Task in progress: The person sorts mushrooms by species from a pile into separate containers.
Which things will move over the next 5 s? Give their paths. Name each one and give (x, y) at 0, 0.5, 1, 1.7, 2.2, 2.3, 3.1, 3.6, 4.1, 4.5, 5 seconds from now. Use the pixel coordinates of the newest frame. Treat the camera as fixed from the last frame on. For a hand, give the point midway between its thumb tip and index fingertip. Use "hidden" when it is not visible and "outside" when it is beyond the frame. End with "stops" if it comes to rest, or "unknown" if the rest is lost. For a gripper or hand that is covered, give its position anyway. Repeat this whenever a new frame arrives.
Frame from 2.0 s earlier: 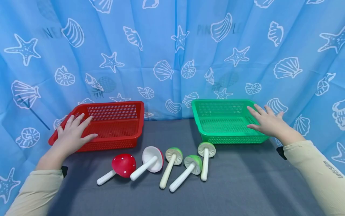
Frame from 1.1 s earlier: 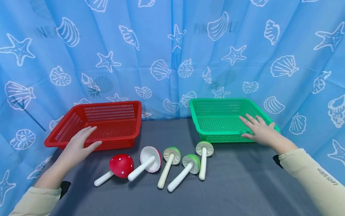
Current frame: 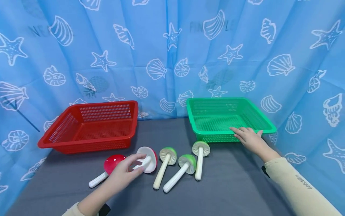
green-capped mushroom with cream stem: (165, 164) (165, 164) (165, 163) (167, 163) (166, 163) (167, 161) (171, 137) (176, 129) (181, 123) (185, 120) (189, 118)
left hand: (150, 162) (167, 167) (169, 165) (169, 166) (167, 166) (167, 166) (174, 142) (178, 132) (184, 127) (188, 123) (192, 121)

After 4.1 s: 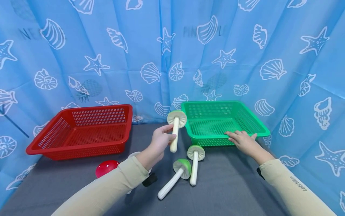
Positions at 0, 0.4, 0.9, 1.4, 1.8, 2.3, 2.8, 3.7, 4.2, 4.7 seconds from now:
green-capped mushroom with cream stem: (176, 126) (179, 123) (184, 121) (190, 118) (194, 116) (194, 115) (224, 132) stops
left hand: (178, 130) (182, 127) (187, 124) (193, 121) (199, 119) (198, 119) (195, 119) (182, 134) (175, 145) (170, 163)

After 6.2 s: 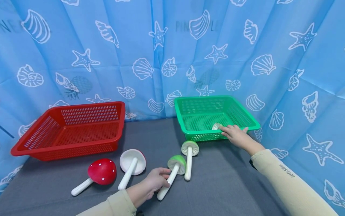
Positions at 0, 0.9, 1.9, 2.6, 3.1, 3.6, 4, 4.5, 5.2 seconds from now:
green-capped mushroom with long white stem: (173, 173) (172, 160) (181, 137) (187, 126) (189, 119) (189, 114) (189, 112) (190, 123) (204, 125)
left hand: (174, 179) (175, 165) (184, 142) (191, 131) (194, 123) (193, 118) (193, 116) (194, 113) (188, 130)

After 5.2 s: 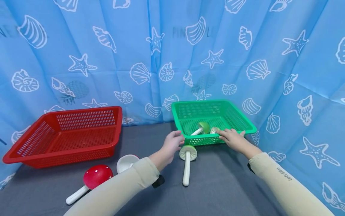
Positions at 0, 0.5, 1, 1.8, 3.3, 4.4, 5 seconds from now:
small green-capped mushroom: (188, 162) (188, 162) (187, 162) (190, 161) (197, 155) (193, 125) (191, 115)
left hand: (186, 134) (186, 152) (189, 162) (193, 166) (199, 160) (196, 130) (194, 121)

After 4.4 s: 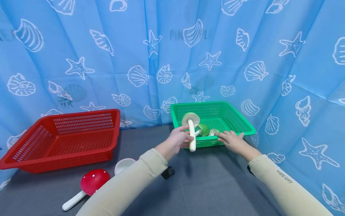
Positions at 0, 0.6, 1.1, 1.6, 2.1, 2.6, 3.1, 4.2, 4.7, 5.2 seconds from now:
small green-capped mushroom: (191, 127) (189, 118) (187, 126) (181, 124) stops
left hand: (195, 132) (193, 123) (191, 118) (178, 115) (149, 115) (118, 124) (100, 132) (85, 154) stops
right hand: (220, 137) (221, 137) (220, 137) (220, 136) (218, 131) (209, 128) (202, 129) (182, 141) (167, 154) (150, 166)

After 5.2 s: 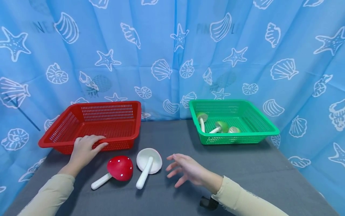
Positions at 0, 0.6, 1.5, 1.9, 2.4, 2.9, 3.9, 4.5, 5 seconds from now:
red-capped mushroom with white underside: (148, 166) (148, 166) (152, 158) (154, 140) (145, 126) (136, 116) (122, 126) (89, 122) (89, 122)
right hand: (172, 158) (151, 174) (151, 161) (155, 142) (148, 127) (139, 118) (134, 118) (139, 134) (139, 156)

